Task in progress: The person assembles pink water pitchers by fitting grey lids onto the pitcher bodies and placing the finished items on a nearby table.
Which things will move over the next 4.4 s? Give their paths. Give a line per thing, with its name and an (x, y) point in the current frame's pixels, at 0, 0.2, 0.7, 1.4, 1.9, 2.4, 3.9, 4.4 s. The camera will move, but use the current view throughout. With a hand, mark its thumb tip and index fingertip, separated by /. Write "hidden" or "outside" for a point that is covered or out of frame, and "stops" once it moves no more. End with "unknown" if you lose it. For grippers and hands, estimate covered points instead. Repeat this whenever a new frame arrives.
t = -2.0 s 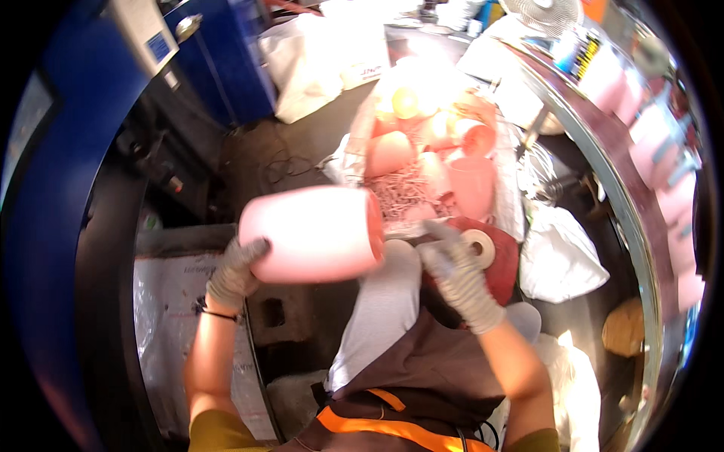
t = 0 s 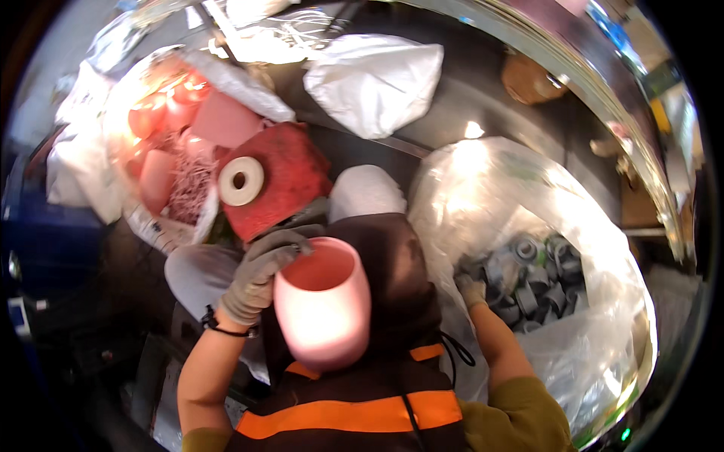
pink pitcher body: (322, 305) (317, 309) (315, 307) (300, 315) (312, 311) (308, 325) (303, 335) (314, 334)
grey pitcher lid with handle: hidden hidden hidden (341, 166) (293, 225) (293, 238) (296, 267) (311, 265)
left hand: (285, 258)/(299, 257) (285, 263)/(303, 255) (281, 257)/(296, 240) (283, 256)/(316, 241) (280, 231)/(303, 221) (275, 243)/(299, 230) (265, 276)/(306, 249) (261, 230)/(263, 209)
right hand: (458, 287)/(457, 283) (497, 294)/(500, 291) (520, 258)/(532, 248) (389, 179)/(376, 164) (324, 205)/(319, 201) (332, 219)/(326, 213) (344, 255)/(342, 235) (353, 260)/(355, 237)

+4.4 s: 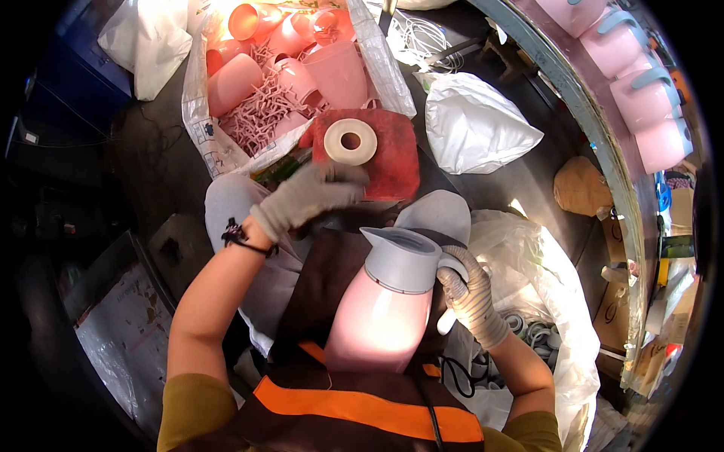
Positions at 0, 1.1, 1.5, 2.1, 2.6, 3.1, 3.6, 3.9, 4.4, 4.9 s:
pink pitcher body: (379, 322) (385, 332) (380, 230) (367, 159) (376, 160) (384, 161) (627, 85) (595, 31) (604, 40) (590, 18)
grey pitcher lid with handle: (404, 258) (415, 273) (447, 182) (389, 122) (397, 120) (404, 117) hidden (622, 8) (631, 21) outside
cream ring-shaped disc: (351, 141) (329, 300) (327, 162) (312, 80) (434, 100) (292, 68) (344, 147) (334, 148) stops
left hand: (364, 200)/(366, 181) (328, 290)/(344, 297) (321, 153)/(348, 156) (307, 59)/(320, 68) (454, 133)/(433, 83) (309, 85)/(320, 62) (358, 168)/(341, 146) (351, 172)/(337, 152) stops
right hand: (437, 270)/(443, 252) (433, 330)/(450, 266) (447, 249)/(497, 186) (414, 161)/(437, 130) (428, 154)/(437, 131) (444, 153)/(442, 147) unknown

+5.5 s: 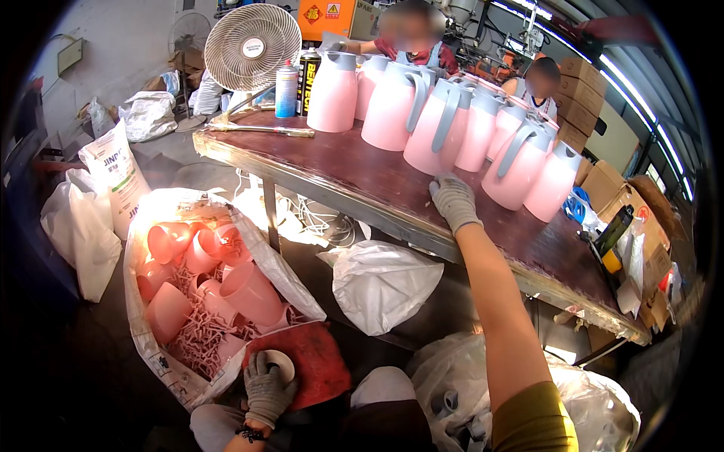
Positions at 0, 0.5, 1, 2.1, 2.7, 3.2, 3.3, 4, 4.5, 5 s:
left hand: (296, 383)/(276, 370) (296, 383)/(275, 369) (298, 383)/(278, 371) (304, 379)/(285, 357) (171, 399)/(163, 394) unknown
right hand: (435, 183)/(439, 182) (436, 184)/(440, 182) (437, 183)/(441, 182) (446, 193)/(454, 198) (464, 207)/(465, 180) (470, 190)/(473, 175) (456, 189)/(462, 175) outside/(211, 449) outside (207, 430)/(192, 394)

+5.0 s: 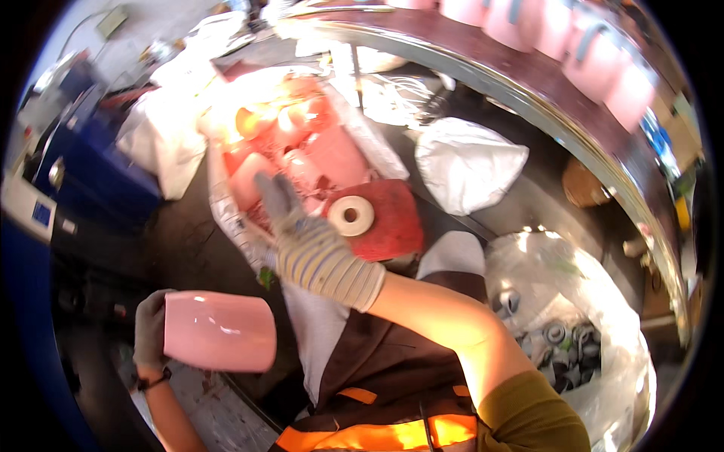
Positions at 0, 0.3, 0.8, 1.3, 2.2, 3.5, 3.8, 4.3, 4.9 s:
cream ring-shaped disc: (351, 215) (351, 215) (351, 215) (351, 215) (351, 215) (351, 215) (351, 215) (347, 214) (358, 355)
pink pitcher body: (219, 331) (425, 367) (466, 345) (433, 347) (408, 350) (405, 362) (406, 364) (410, 360) (414, 361)
grey pitcher lid with handle: (507, 303) (507, 303) (509, 303) (485, 266) (431, 287) (417, 299) (421, 303) (426, 299) (435, 301)
left hand: (170, 304)/(177, 302) (355, 337)/(365, 322) (431, 312)/(432, 310) (437, 330)/(440, 317) (386, 276)/(424, 283) (400, 310)/(414, 289) (407, 314)/(419, 293) (365, 230)/(343, 207) (346, 340)/(366, 343)
right hand: (257, 253)/(250, 209) (467, 297)/(464, 286) (501, 302)/(502, 305) (504, 284)/(504, 268) (466, 282)/(456, 285) (442, 304)/(437, 280) (446, 307)/(441, 287) (452, 304)/(444, 284) (455, 336)/(456, 285)

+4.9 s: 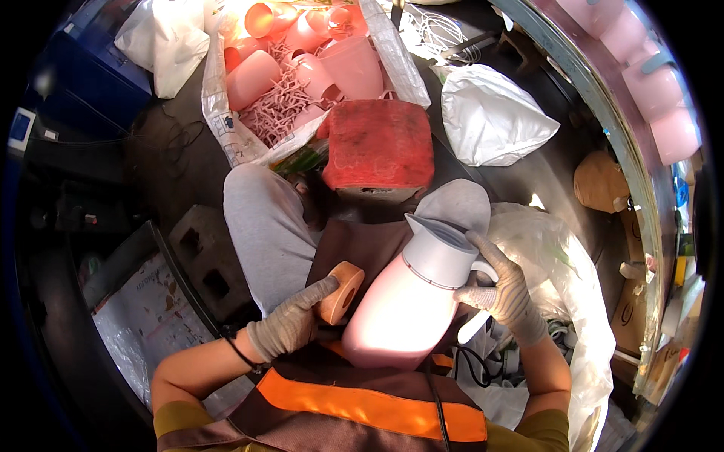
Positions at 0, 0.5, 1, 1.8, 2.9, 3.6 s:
cream ring-shaped disc: (340, 292) (346, 252) (353, 97) (428, 58) (315, 31) (356, 135)
pink pitcher body: (402, 314) (412, 308) (374, 117) (399, 150) (621, 30) (593, 3)
grey pitcher lid with handle: (441, 251) (479, 247) (395, 54) (452, 105) hidden hidden
left hand: (330, 271)/(350, 279) (328, 232)/(357, 235) (352, 92)/(370, 97) (448, 126)/(429, 76) (324, 48)/(305, 36) (376, 164)/(355, 142)
right hand: (456, 297)/(468, 240) (472, 308)/(501, 232) (423, 154)/(451, 87) (418, 146)/(440, 111) (655, 138)/(637, 130) unknown

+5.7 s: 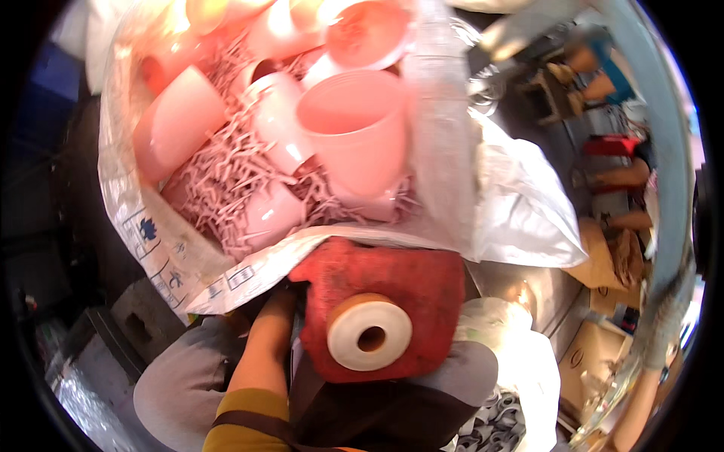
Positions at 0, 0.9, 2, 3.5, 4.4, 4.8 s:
left hand: (308, 248)/(298, 242) outside/(440, 441) outside outside (362, 440)/(360, 426) (346, 439)/(343, 428)
right hand: (647, 275)/(689, 244) (408, 348)/(449, 282) (455, 416)/(376, 398) outside outside outside/(321, 451)

